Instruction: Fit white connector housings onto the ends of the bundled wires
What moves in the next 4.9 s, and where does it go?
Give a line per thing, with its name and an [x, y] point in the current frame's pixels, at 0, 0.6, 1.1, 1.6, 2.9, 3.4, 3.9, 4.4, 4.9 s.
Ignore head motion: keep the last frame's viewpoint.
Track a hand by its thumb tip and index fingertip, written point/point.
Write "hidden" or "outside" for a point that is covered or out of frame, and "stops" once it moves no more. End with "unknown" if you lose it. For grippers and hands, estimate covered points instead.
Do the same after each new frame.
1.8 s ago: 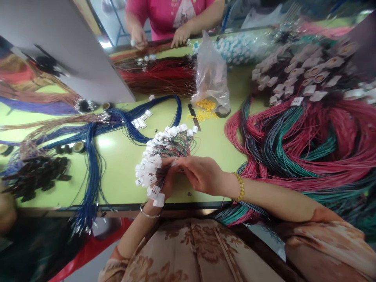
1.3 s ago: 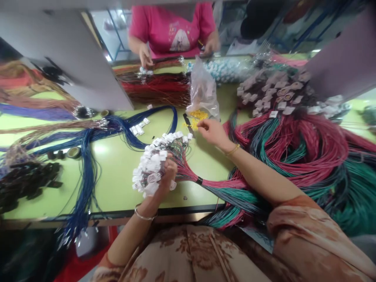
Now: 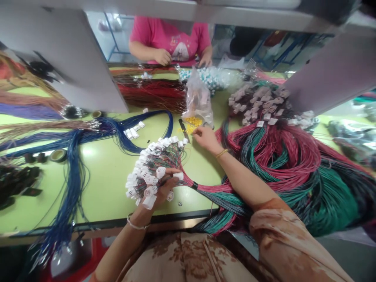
left hand: [177, 177]/[178, 174] [176, 176]/[176, 172] [175, 173]/[174, 170] [172, 171]/[170, 167] [172, 172]/[172, 171] [177, 177]/[173, 169] [168, 170]/[174, 166] [174, 175]/[170, 171] [175, 176]/[171, 171]
right hand: [195, 136]/[193, 136] [196, 133]/[193, 134] [191, 133]/[193, 134] [178, 160]/[178, 158] [176, 180]/[170, 176] [206, 136]/[207, 136] [196, 138]/[197, 138] [178, 165]/[174, 170] [178, 168]/[179, 169]

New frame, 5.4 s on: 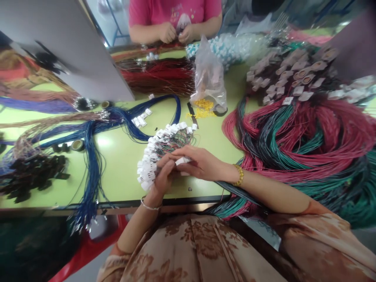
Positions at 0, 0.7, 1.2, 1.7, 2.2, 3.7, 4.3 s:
left hand: [173, 159]/[179, 162] [193, 168]/[187, 166] [192, 166]/[191, 167] [183, 160]/[182, 155] [179, 158]/[178, 161] [182, 158]/[179, 162] [186, 161]/[184, 163]
right hand: [178, 165]/[171, 157] [200, 185]/[195, 188] [205, 117]/[205, 118] [194, 132]/[196, 131] [188, 153]/[190, 150] [201, 124]/[197, 124] [207, 116]/[205, 118]

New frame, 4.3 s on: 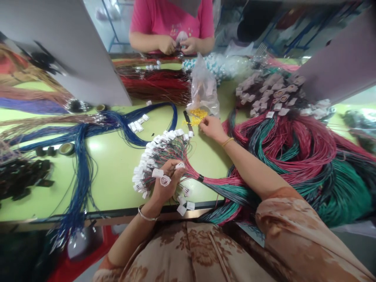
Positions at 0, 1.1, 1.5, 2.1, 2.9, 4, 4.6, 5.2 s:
left hand: [185, 167]/[182, 168] [173, 161]/[174, 169] [174, 162]/[173, 168] [181, 166]/[178, 172] unknown
right hand: [202, 125]/[200, 126] [184, 164]/[179, 168] [182, 164]/[182, 165] [188, 146]/[184, 146] [180, 150]/[179, 149] [183, 159]/[179, 161] [175, 175]/[165, 168] [199, 124]/[198, 126]

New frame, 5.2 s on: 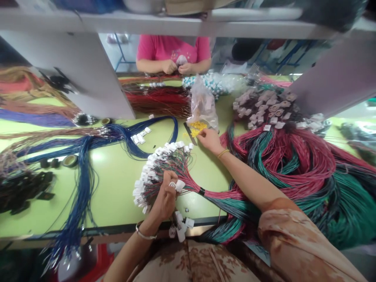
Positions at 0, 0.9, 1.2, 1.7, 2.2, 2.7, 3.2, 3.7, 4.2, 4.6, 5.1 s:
left hand: [173, 183]/[177, 183] [170, 174]/[175, 182] [169, 173]/[177, 182] [170, 175]/[174, 182] [171, 176]/[173, 184] [208, 212]/[201, 217] [221, 256]/[215, 236] [158, 218]/[153, 202] [169, 184]/[164, 180] [181, 173]/[176, 173] [186, 175]/[178, 179]
right hand: [199, 137]/[199, 138] [180, 171]/[179, 172] [180, 178]/[176, 181] [181, 177]/[178, 182] [182, 183]/[176, 181] [177, 178]/[173, 179] [161, 195]/[162, 190] [164, 188]/[166, 189] [169, 175]/[172, 175] [190, 176]/[184, 178] [197, 138]/[195, 138]

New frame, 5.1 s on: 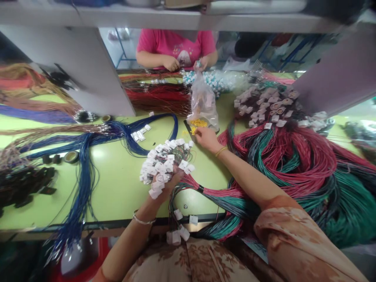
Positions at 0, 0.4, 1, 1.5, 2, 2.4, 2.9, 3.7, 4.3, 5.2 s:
left hand: [184, 171]/[176, 175] [169, 166]/[176, 175] [175, 167]/[171, 169] [171, 168]/[170, 163] [174, 168]/[174, 164] [176, 169]/[177, 165] [173, 167]/[171, 165] [179, 171]/[178, 168] unknown
right hand: [197, 135]/[195, 135] [197, 134]/[197, 135] [189, 140]/[189, 137] [183, 150]/[183, 149] [183, 158]/[179, 162] [183, 161]/[181, 163] [176, 170]/[167, 165] [198, 135]/[195, 137] [194, 133]/[193, 134] [180, 164]/[174, 167]

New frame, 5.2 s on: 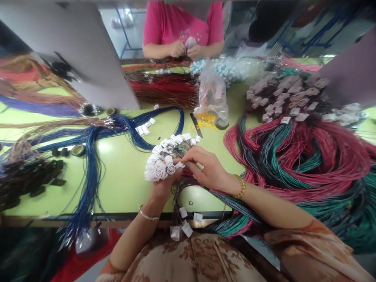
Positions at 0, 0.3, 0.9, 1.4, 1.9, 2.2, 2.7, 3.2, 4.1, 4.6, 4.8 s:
right hand: [187, 161]/[180, 164] [187, 160]/[181, 163] [188, 161]/[187, 162] [188, 171]/[178, 170] [185, 162]/[189, 155] [183, 163]/[186, 162] [187, 155]/[188, 153] [187, 160]/[185, 162] [182, 164]/[177, 159] [199, 147]/[199, 150] [201, 128]/[200, 130]

